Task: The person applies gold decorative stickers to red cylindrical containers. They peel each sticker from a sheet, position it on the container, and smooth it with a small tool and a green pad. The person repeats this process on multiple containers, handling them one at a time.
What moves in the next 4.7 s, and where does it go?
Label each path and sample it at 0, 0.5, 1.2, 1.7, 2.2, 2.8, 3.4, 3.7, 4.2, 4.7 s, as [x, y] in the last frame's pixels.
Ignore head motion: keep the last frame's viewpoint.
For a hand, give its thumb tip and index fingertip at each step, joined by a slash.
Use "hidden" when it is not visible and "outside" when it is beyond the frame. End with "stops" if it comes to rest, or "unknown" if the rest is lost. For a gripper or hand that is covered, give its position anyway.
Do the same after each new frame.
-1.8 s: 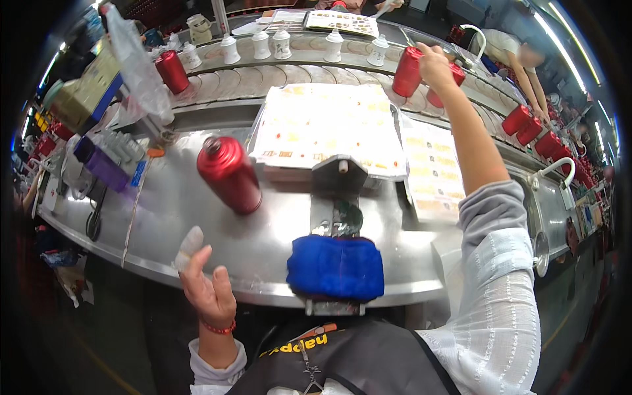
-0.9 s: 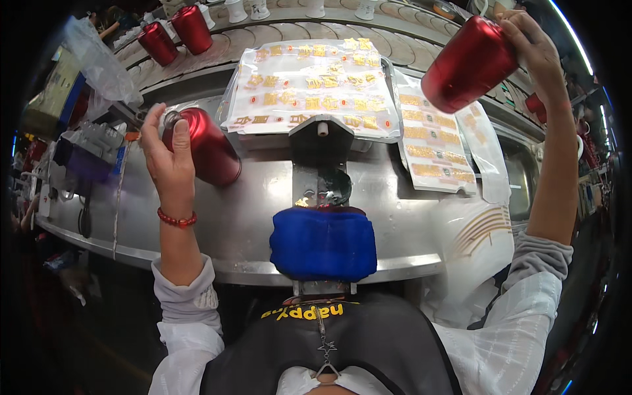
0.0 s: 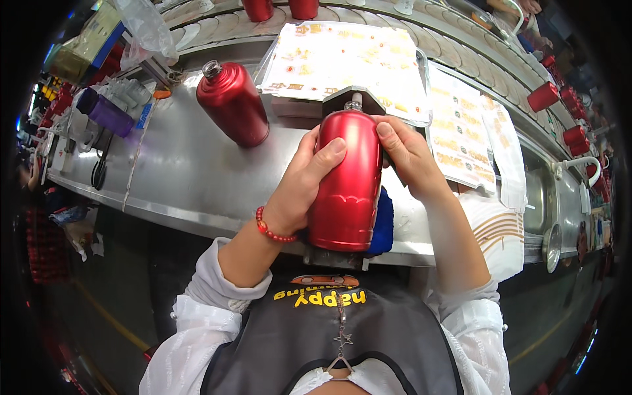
red bottle: [347, 180] [356, 164] [354, 168] [352, 168] [350, 168] [350, 168] [350, 168] [355, 170] [348, 163] [350, 163]
gold Chinese character sticker: hidden hidden hidden [394, 35] [390, 21] [388, 70] [342, 65] [365, 55] [401, 159] [358, 158]
left hand: [343, 140]/[345, 127] [345, 134]/[360, 126] [340, 141]/[349, 127] unknown
right hand: [378, 124]/[364, 127] [422, 53]/[419, 51] [397, 39]/[398, 42] [398, 35]/[405, 35] [396, 23]/[404, 19] [409, 49]/[413, 51] [328, 46]/[330, 41] [373, 57]/[375, 44] [423, 143]/[439, 138] [359, 119]/[370, 113]

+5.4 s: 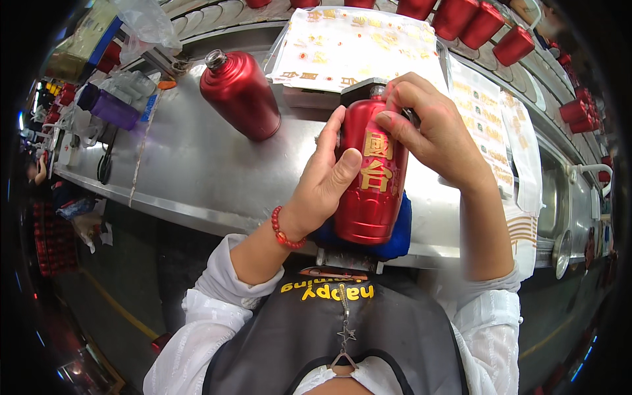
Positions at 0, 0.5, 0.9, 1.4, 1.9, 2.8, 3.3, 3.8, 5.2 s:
left hand: [354, 149]/[345, 111] [375, 167]/[346, 113] [375, 170]/[345, 116] [363, 149]/[347, 107] [369, 129]/[358, 101] [376, 118]/[364, 106] [373, 106]/[367, 90] [367, 106]/[379, 94] [367, 231]/[382, 168]
right hand: [382, 118]/[395, 110] [382, 118]/[397, 115] [391, 107]/[396, 99] [387, 173]/[415, 124] [387, 172]/[413, 124] [386, 176]/[414, 124] [386, 177]/[412, 123] [383, 179]/[413, 125] [414, 138]/[422, 118]

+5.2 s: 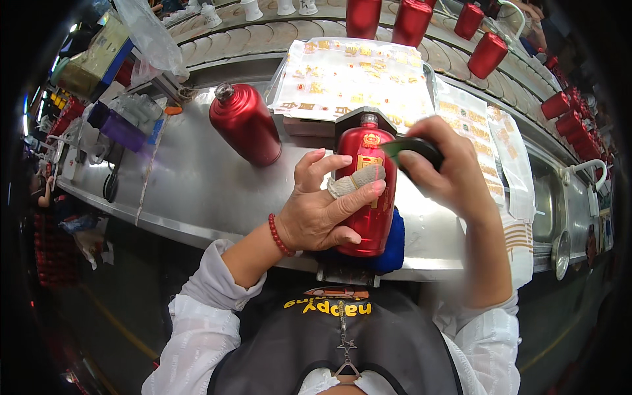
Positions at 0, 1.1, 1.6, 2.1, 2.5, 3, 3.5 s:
green scraper pad: [412, 151] [422, 148] [380, 149] [397, 207] [400, 203] [400, 201] hidden
left hand: [363, 244]/[375, 187] [381, 188]/[392, 147] [348, 246]/[332, 177] [367, 278]/[359, 181] [356, 248]/[374, 189] [372, 192]/[392, 152] [353, 203]/[369, 164]
right hand: [402, 158]/[409, 140] [414, 132]/[417, 128] [379, 170]/[378, 159] [392, 197]/[395, 189] [404, 182]/[399, 183] [402, 182]/[395, 181] [493, 139]/[490, 137]

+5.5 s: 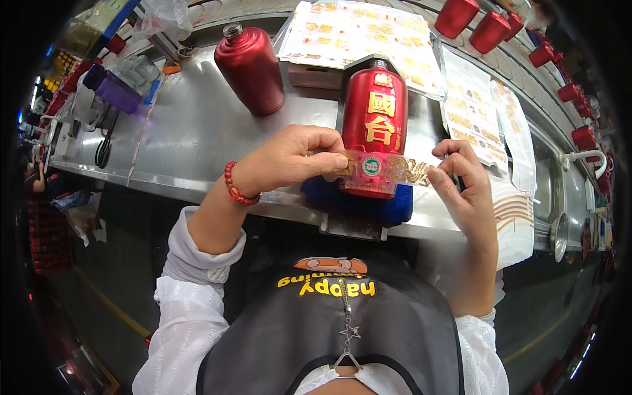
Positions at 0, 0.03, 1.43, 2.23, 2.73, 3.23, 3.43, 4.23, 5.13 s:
gold Chinese character sticker: [381, 115] [381, 115] [379, 112] [381, 115] [380, 114] [396, 116] [398, 118] [356, 112] hidden
gold dragon band sticker: [375, 167] [377, 166] [373, 164] [375, 164] [374, 164] [371, 159] [378, 162] [361, 161] [362, 161]
left hand: [348, 163]/[337, 169] [349, 161]/[337, 168] [346, 147]/[329, 129] [358, 176]/[337, 120] [355, 181]/[338, 119] [363, 193]/[383, 170] [352, 194]/[346, 151] [365, 199]/[334, 126] [368, 198]/[334, 124]
right hand: [433, 172]/[444, 177] [430, 172]/[440, 178] [420, 166]/[424, 161] [385, 184]/[408, 166] [383, 186]/[409, 166] [391, 205]/[389, 172] [392, 203]/[390, 171] [386, 204]/[396, 166] [418, 156]/[418, 150]

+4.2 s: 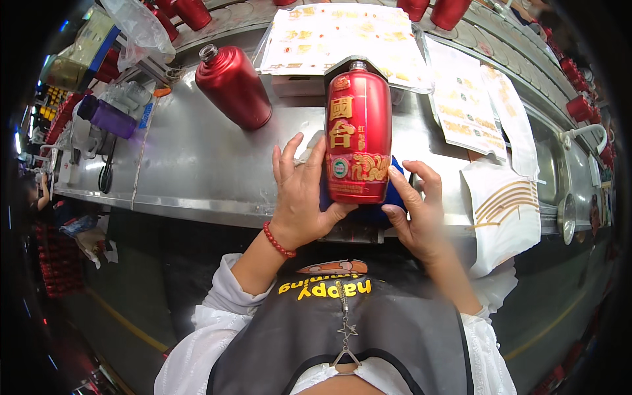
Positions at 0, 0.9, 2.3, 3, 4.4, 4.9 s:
gold Chinese character sticker: [342, 118] hidden [367, 117] hidden [334, 105] [343, 107]
gold dragon band sticker: [354, 167] [354, 167] [365, 167] [359, 165] [342, 152] [349, 154]
green scraper pad: hidden [407, 176] [406, 170] [382, 166] hidden hidden
left hand: [362, 204]/[322, 134] [364, 203]/[322, 133] [360, 199]/[324, 124] [373, 199]/[332, 122] [339, 193]/[314, 142] [349, 190]/[312, 131]
right hand: [384, 207]/[389, 169] [410, 157]/[410, 150] [388, 188]/[390, 169] [384, 145]/[386, 124] [495, 233]/[497, 221] [499, 229]/[501, 230]

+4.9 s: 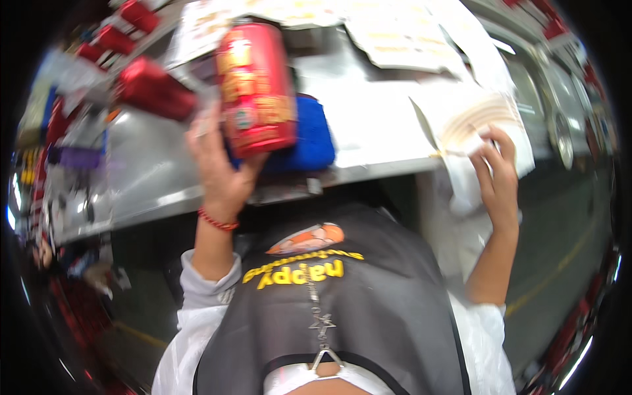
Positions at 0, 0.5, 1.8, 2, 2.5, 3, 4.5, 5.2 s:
red bottle: [256, 89] [254, 88] [237, 92] [250, 89] [238, 92] [229, 96] [230, 95] [237, 95]
gold Chinese character sticker: [237, 69] [262, 63] [245, 68] [260, 63] [250, 66] [240, 67] hidden hidden
gold dragon band sticker: [259, 113] [276, 113] [260, 116] [267, 113] [256, 116] [243, 119] [243, 118] [248, 118]
thin gold strip sticker: [459, 153] [375, 140] [299, 172] [293, 169] [300, 168] [271, 165] [269, 150] [278, 148]
green scraper pad: hidden [424, 114] [348, 119] [352, 112] [345, 116] [310, 109] hidden hidden
left hand: [269, 150]/[216, 104] [274, 150]/[255, 114] [272, 162]/[233, 105] [276, 148]/[230, 93] [247, 171]/[238, 133] [244, 172]/[241, 169] [228, 160]/[221, 119] [234, 145]/[218, 109]
right hand: [476, 157]/[479, 157] [395, 146]/[400, 142] [321, 172]/[313, 163] [323, 167]/[317, 158] [315, 173]/[304, 163] [298, 152]/[298, 151] [304, 136]/[326, 137] [315, 135]/[338, 135]

